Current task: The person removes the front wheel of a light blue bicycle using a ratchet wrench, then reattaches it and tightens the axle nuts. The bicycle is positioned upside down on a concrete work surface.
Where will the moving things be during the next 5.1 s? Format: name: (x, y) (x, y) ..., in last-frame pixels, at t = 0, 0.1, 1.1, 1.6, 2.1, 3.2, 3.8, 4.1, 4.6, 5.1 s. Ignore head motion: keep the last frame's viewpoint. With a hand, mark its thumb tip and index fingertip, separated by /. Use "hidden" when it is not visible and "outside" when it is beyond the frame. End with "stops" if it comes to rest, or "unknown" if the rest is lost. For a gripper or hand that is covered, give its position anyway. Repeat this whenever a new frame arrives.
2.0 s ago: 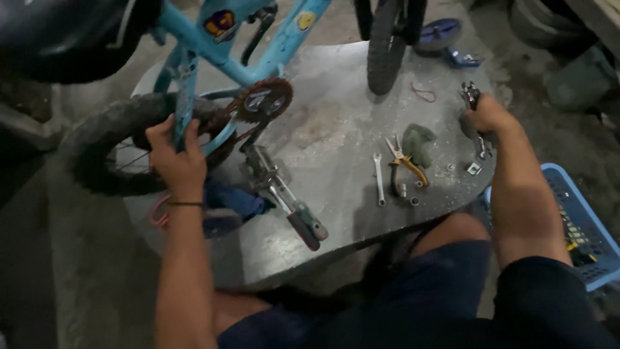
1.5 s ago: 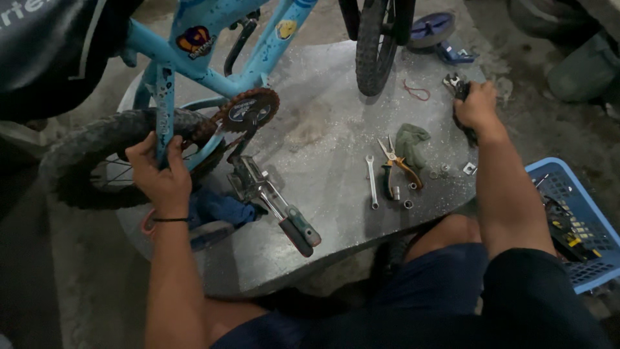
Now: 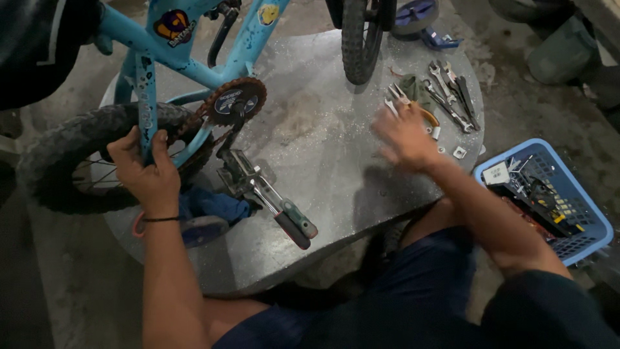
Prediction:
light blue child's bicycle: (215, 76) (215, 72) (217, 72) (214, 73) (241, 65) (244, 63) (250, 82) (244, 81) (250, 79) (249, 87)
blue training wheel with bracket: (201, 229) (201, 229) (201, 229) (201, 229) (201, 229) (201, 229) (205, 258) (220, 265) (230, 258) (228, 260)
small silver wrench: (393, 110) (402, 113) (402, 113) (395, 109) hidden hidden (422, 104) stops
left hand: (162, 132)/(142, 135) (161, 130)/(142, 132) (162, 129)/(143, 131) (161, 132)/(142, 130) (164, 140)/(150, 134) (175, 123)/(150, 118) (163, 130)/(156, 132) (172, 125)/(170, 134) (181, 122)/(180, 135) (189, 254)/(156, 231)
right hand: (382, 154)/(371, 129) (359, 196)/(342, 168) (381, 179)/(361, 159) (404, 140)/(392, 118) (351, 76)/(373, 46) (352, 39)/(362, 38) (378, 70)/(386, 64) (372, 78)/(383, 69) (364, 83)/(383, 75) (371, 88)/(385, 73)

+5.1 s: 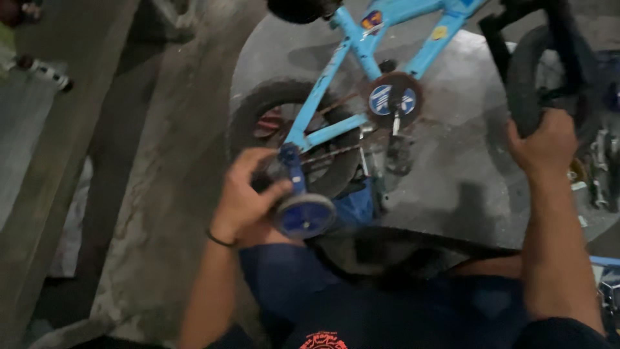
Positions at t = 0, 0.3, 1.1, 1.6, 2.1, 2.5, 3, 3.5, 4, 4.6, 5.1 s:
light blue child's bicycle: (392, 68) (398, 69) (399, 68) (405, 70) stops
blue training wheel with bracket: (302, 206) (308, 205) (308, 207) (303, 219) (308, 216) (327, 204) (307, 221) (320, 221) (335, 209) (335, 203) (331, 205)
square metal washer: (584, 226) (584, 226) (584, 226) outside (514, 231) (336, 191) (290, 157) (270, 168) hidden hidden hidden
left hand: (291, 185)/(276, 153) (313, 237)/(296, 178) (303, 221)/(287, 185) (389, 274)/(392, 258) (287, 196)/(279, 188) (312, 176)/(306, 175) (289, 190)/(298, 190) (300, 189)/(310, 195) (322, 177)/(328, 174) (312, 170)/(326, 177) (310, 169)/(324, 177)
right hand: (514, 126)/(539, 119) (528, 138)/(550, 124) (400, 187)/(409, 176) (610, 258)/outside (524, 233)/(518, 231) (368, 184)/(363, 185) (326, 148)/(321, 144) (308, 155)/(302, 143) (325, 165)/(316, 147) (326, 168)/(319, 150) (349, 193)/(336, 171)

